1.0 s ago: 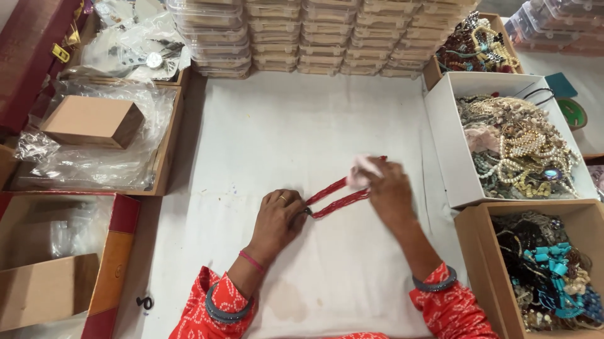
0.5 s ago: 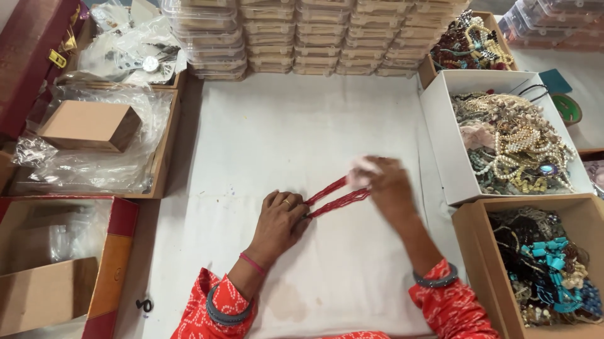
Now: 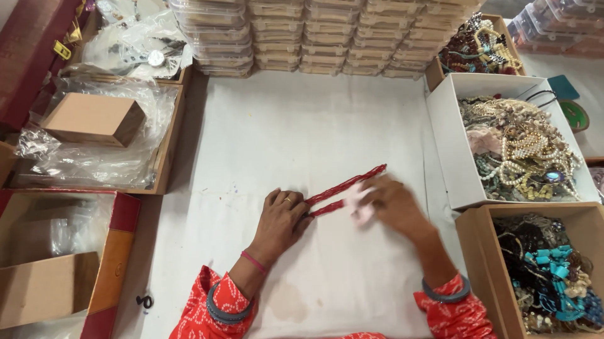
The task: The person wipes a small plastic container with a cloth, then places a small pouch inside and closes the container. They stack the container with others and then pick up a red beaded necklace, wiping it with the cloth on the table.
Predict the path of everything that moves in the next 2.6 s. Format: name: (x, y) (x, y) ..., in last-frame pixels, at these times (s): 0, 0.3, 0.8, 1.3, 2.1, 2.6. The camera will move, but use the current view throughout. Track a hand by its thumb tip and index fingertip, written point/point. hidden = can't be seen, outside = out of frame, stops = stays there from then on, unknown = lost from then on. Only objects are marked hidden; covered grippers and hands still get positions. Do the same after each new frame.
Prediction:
red beaded necklace: (342, 191) (336, 196) (347, 194) (351, 195) (342, 192) (332, 202)
pale pink cloth: (360, 203) (362, 185) (387, 169) (399, 165) (395, 164) (335, 178)
left hand: (310, 219)/(307, 209) (310, 218)/(306, 212) (309, 220)/(310, 216) (313, 213)/(312, 206) (345, 180)/(349, 155) (328, 244)/(332, 209)
right hand: (373, 208)/(359, 208) (378, 194)/(372, 186) (400, 183)/(390, 169) (412, 174)/(402, 162) (407, 176)/(398, 163) (346, 196)/(333, 180)

